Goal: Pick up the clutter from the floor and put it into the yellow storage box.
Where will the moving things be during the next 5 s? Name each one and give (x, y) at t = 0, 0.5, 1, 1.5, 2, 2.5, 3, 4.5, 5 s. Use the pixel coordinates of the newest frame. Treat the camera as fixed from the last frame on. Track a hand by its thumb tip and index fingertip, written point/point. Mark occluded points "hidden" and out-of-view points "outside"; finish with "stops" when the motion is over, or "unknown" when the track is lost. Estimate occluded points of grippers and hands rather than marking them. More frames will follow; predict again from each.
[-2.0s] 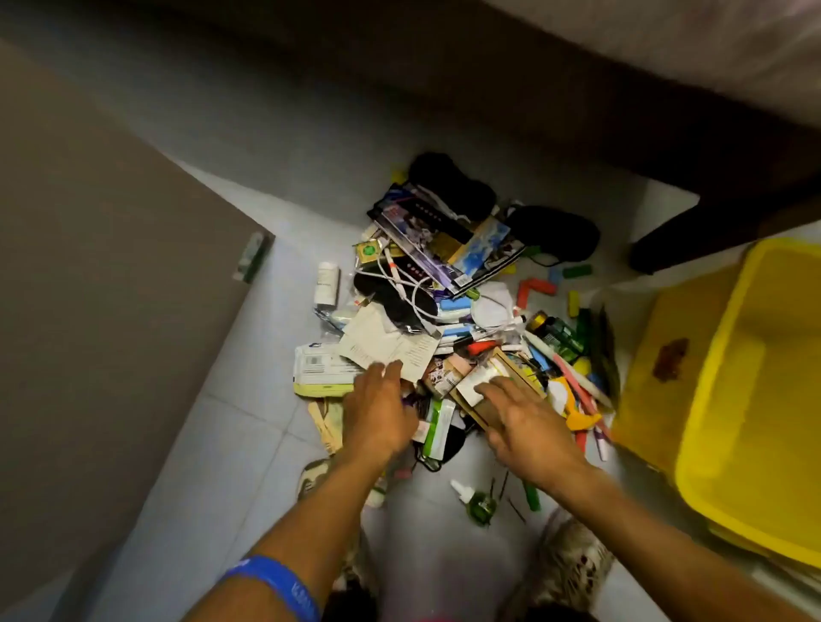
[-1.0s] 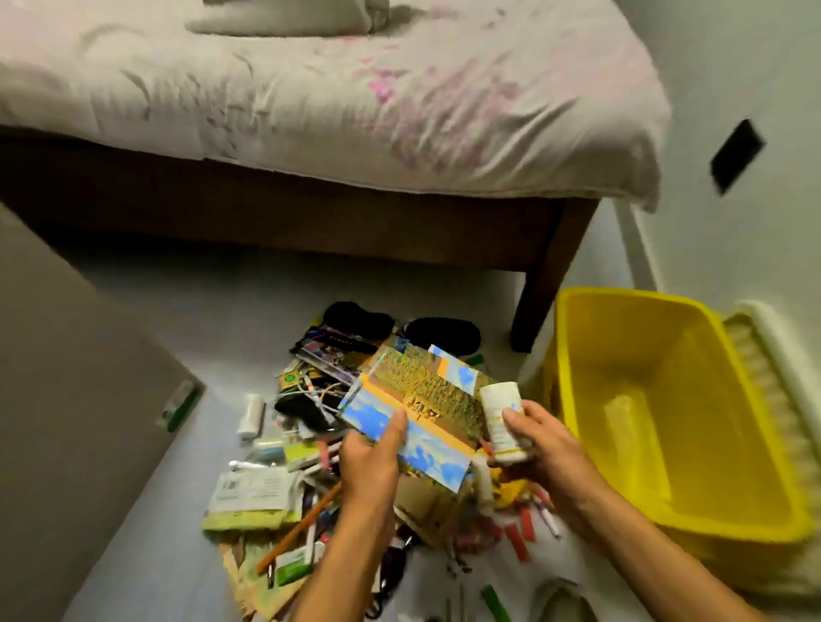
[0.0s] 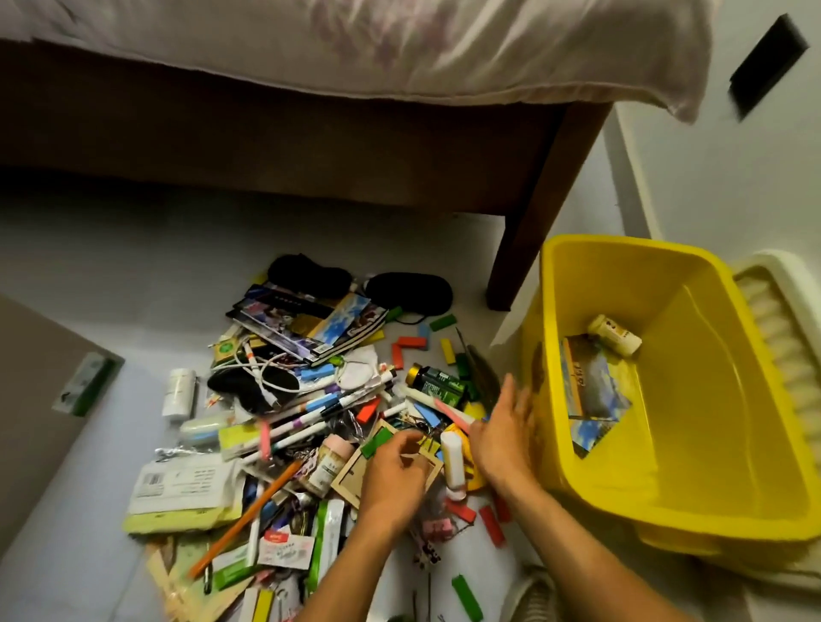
black eye mask in clear wrapper: (484, 376) (557, 336) (608, 398) stops
black eye mask in pink-dotted packet: (253, 383) (253, 383) (253, 383) (253, 383) (311, 403) (321, 369) (228, 362) (319, 363) (414, 350)
black eye mask in printed packet: (309, 276) (309, 276) (309, 276) (309, 276) (309, 276) (309, 276) (312, 279) (317, 364) (393, 331)
loose black eye mask: (408, 292) (408, 292) (408, 292) (408, 292) (408, 292) (408, 292) (408, 292) (409, 328) (497, 286)
left hand: (424, 455)/(429, 429) (395, 468)/(406, 447) (322, 450)/(327, 433) (285, 413)/(288, 379) (283, 398)/(291, 382) (303, 327)/(302, 325) (206, 355)/(206, 344) (299, 355)/(289, 341) (402, 350)/(390, 335)
right hand: (478, 421)/(508, 381) (629, 410)/(625, 378) (396, 446)/(383, 417) (353, 396)/(343, 390) (320, 399)/(299, 357) (315, 323)/(307, 314) (316, 316)/(326, 295) (406, 332)/(419, 334) (502, 298)/(498, 298)

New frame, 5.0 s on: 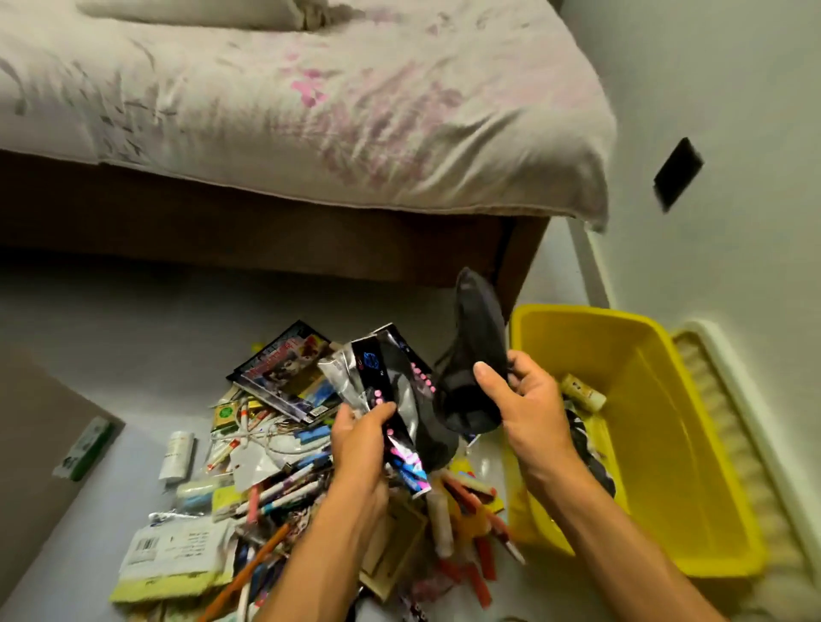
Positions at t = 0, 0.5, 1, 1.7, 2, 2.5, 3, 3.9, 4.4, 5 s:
black eye mask in pink-dotted packet: (404, 410) (586, 482) hidden hidden hidden hidden hidden hidden hidden hidden
black eye mask in printed packet: (385, 391) (618, 437) (618, 437) (618, 437) (618, 437) hidden hidden hidden hidden hidden
loose black eye mask: (475, 353) (525, 402) (575, 451) (575, 451) (575, 451) hidden hidden hidden hidden hidden
stack of comic magazines: (293, 372) (293, 372) (293, 372) (295, 429) (384, 373) (619, 430) (582, 468) stops
white cable: (286, 431) (286, 431) (286, 431) (286, 431) (286, 431) (286, 431) (286, 431) (300, 429) (282, 394) (367, 355)
left hand: (394, 411)/(383, 398) (462, 388)/(440, 379) (303, 412)/(290, 414) (252, 447)/(250, 442) (318, 461)/(313, 442) (566, 467)/(561, 426) (343, 462)/(331, 425) (274, 445)/(285, 435) (206, 367)/(210, 340) (322, 397)/(323, 415)
right hand: (475, 367)/(472, 366) (557, 413)/(571, 374) (346, 432)/(339, 417) (361, 442)/(357, 434) (431, 414)/(428, 409) (712, 453)/(704, 427) (416, 467)/(404, 442) (331, 473)/(337, 430) (302, 415)/(303, 434) (401, 343)/(375, 346)

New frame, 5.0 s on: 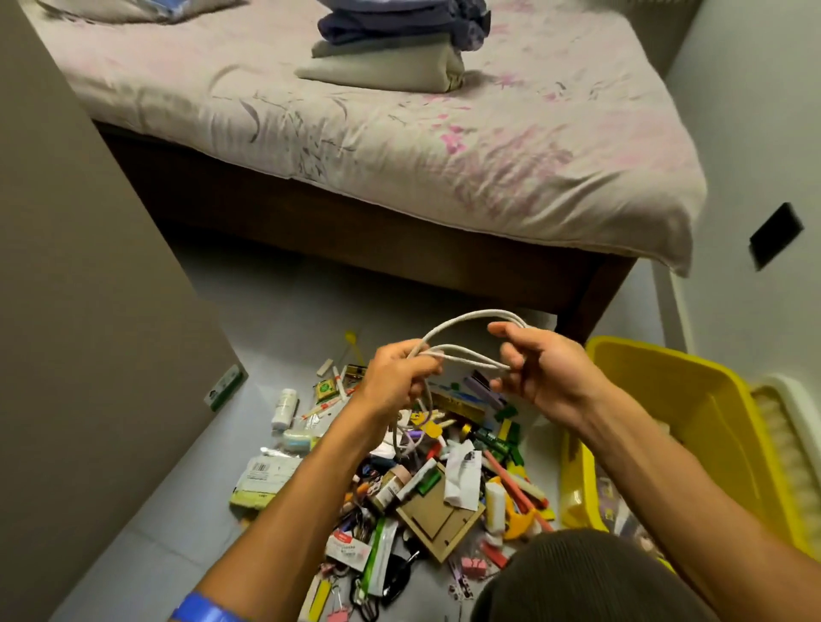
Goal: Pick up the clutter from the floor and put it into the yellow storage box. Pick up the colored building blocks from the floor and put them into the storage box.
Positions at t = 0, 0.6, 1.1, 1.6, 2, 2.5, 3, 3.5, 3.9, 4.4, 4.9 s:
white cable: (464, 344) (537, 326) (736, 357) (726, 380) (697, 378) (627, 480) stops
wooden photo frame: (440, 516) (440, 516) (440, 516) (440, 516) (440, 516) (440, 516) (440, 516) (440, 516) (428, 524) (460, 500) (652, 484)
white paper slip: (462, 475) (462, 475) (462, 475) (462, 475) (462, 475) (462, 475) (462, 475) (442, 471) (425, 467) (432, 431) (621, 392)
bunch of candles and orange handle: (517, 500) (517, 500) (517, 500) (517, 500) (517, 500) (517, 500) (496, 489) (463, 513) (482, 481) (562, 458) (647, 534)
left hand: (440, 361)/(441, 372) (519, 319)/(542, 312) (699, 374)/(687, 334) (594, 467)/(589, 475) (657, 440)/(647, 416) (473, 478)/(475, 463) (468, 503)/(438, 461) (436, 498)/(441, 483) (403, 480)/(410, 472) (429, 445)/(434, 449) (643, 423)/(644, 427)
right hand: (500, 334)/(479, 334) (559, 357)/(581, 374) (812, 361)/(788, 385) (799, 377)/(771, 404) (729, 404)/(725, 408) (521, 460)/(518, 453) (493, 503)/(508, 470) (460, 514)/(480, 470) (477, 484)/(475, 473) (573, 430)/(562, 428) (714, 456)/(724, 432)

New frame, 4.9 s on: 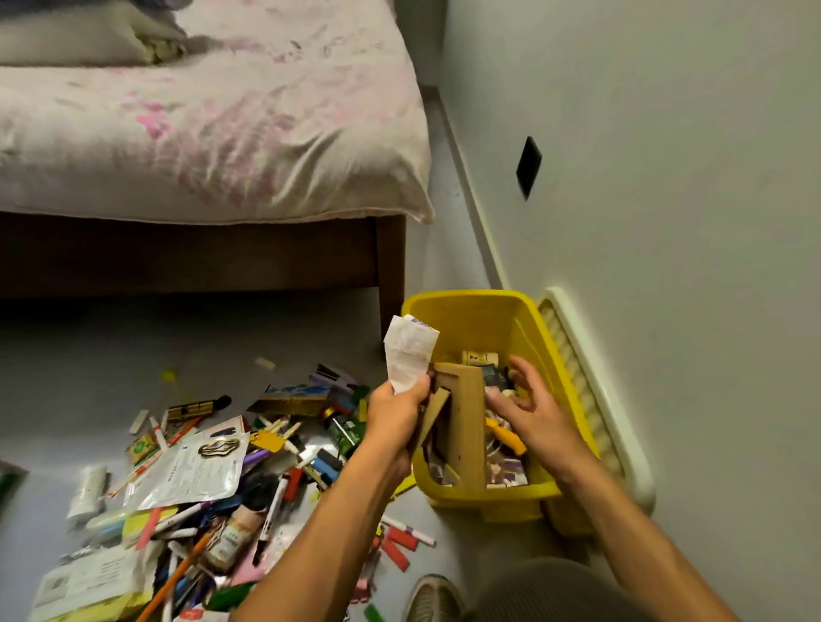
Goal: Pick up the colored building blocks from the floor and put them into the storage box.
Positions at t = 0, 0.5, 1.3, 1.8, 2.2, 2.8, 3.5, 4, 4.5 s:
wooden photo frame: (458, 426) (503, 403) (443, 399) stops
white paper slip: (409, 351) (443, 379) hidden hidden hidden hidden hidden hidden hidden
dark green bottle with yellow cap: (344, 432) (344, 432) (344, 432) (334, 451) (487, 394) (471, 443) stops
white marker with black cap: (271, 517) (271, 517) (271, 517) (278, 472) (401, 396) hidden hidden hidden hidden
small white and yellow glue bottle: (313, 507) (313, 507) (313, 507) (313, 507) (313, 507) (313, 507) (313, 503) (320, 496) (415, 392)
handful of blue and red blocks with white pen: hidden hidden hidden hidden hidden (352, 495) (364, 497) (362, 492) (483, 371)
left hand: (431, 376)/(435, 378) (455, 400)/(457, 416) (279, 504)/(270, 485) (282, 478)/(287, 472) (387, 377)/(400, 381) (306, 533)/(299, 511) (341, 509)/(324, 494) (343, 501)/(333, 495) (414, 344)/(408, 347)
right hand: (481, 387)/(497, 358) (525, 387)/(518, 390) (333, 451)/(332, 412) (325, 456)/(329, 453) (450, 415)/(477, 383) (341, 542)/(346, 512) (352, 494)/(368, 470) (341, 490)/(342, 484) (459, 381)/(475, 365)

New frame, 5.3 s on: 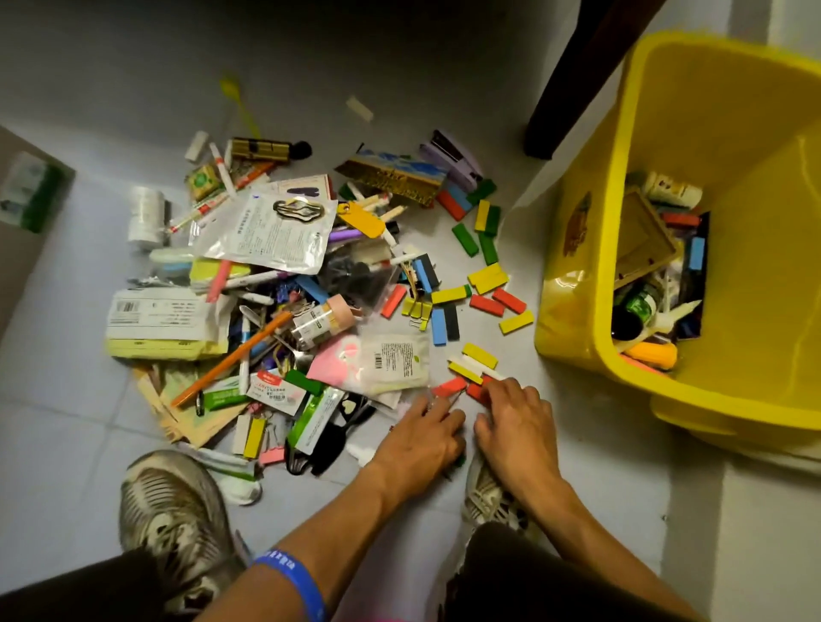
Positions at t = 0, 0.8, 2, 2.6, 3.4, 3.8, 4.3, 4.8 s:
handful of yellow, red and white blocks: (462, 378) (459, 371) (418, 364) (429, 362) (398, 356) (404, 344) (356, 340) (379, 332)
red and yellow block pair: hidden hidden hidden hidden hidden hidden (407, 301) (460, 296)
left hand: (439, 453)/(446, 449) (448, 392)/(443, 369) (422, 347)/(432, 353) (441, 321)/(443, 323) (412, 330)/(412, 320) (403, 292)/(431, 307) (364, 300)/(371, 304) (397, 306)/(392, 297)
right hand: (476, 409)/(482, 378) (488, 380)/(487, 371) (452, 353)/(462, 347) (483, 344)/(465, 324) (491, 347)/(481, 323) (406, 337)/(415, 317) (394, 298)/(404, 291) (454, 295)/(456, 283)

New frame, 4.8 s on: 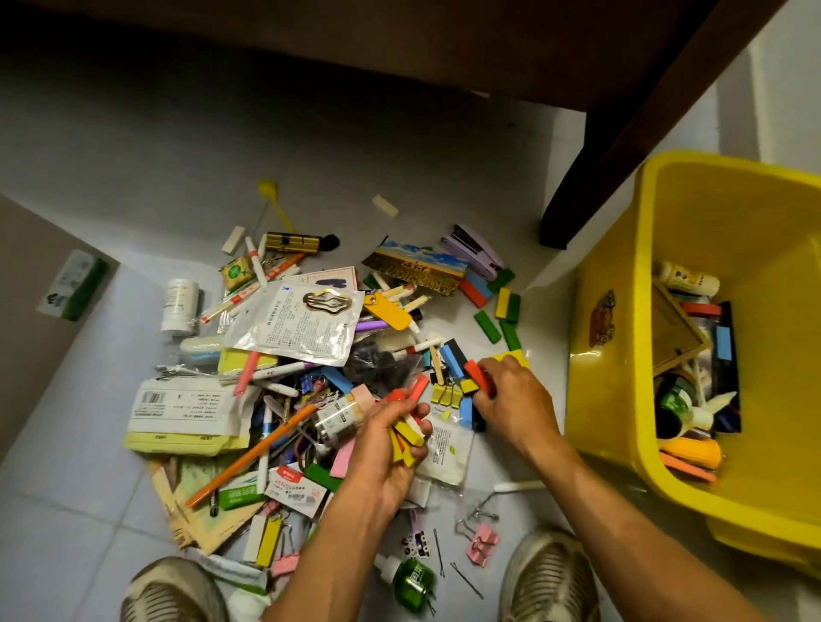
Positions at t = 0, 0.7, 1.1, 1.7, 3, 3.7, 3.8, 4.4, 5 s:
handful of yellow, red and white blocks: (405, 430) (631, 406) (755, 374) hidden hidden hidden hidden hidden hidden
red and yellow block pair: (480, 377) (673, 373) (682, 360) (694, 343) stops
handful of green, red and blue blocks: hidden hidden hidden (420, 386) (484, 384) (457, 419) (451, 419) (448, 416) (447, 406)
black building block: hidden hidden hidden hidden (517, 411) (495, 396) (501, 401) hidden hidden
left hand: (425, 404)/(418, 392) (696, 356)/(683, 357) (576, 376)/(589, 379) (420, 389)/(415, 389) (477, 385)/(476, 380) (463, 400)/(470, 401) (454, 403)/(461, 395) (456, 376)/(464, 376) (463, 372)/(458, 366)
right hand: (479, 385)/(480, 371) (759, 414)/(746, 398) (672, 428)/(660, 384) (459, 404)/(467, 407) (509, 408)/(522, 397) (495, 398)/(502, 385) (492, 399)/(500, 397) (510, 382)/(497, 362) (478, 382)/(471, 370)

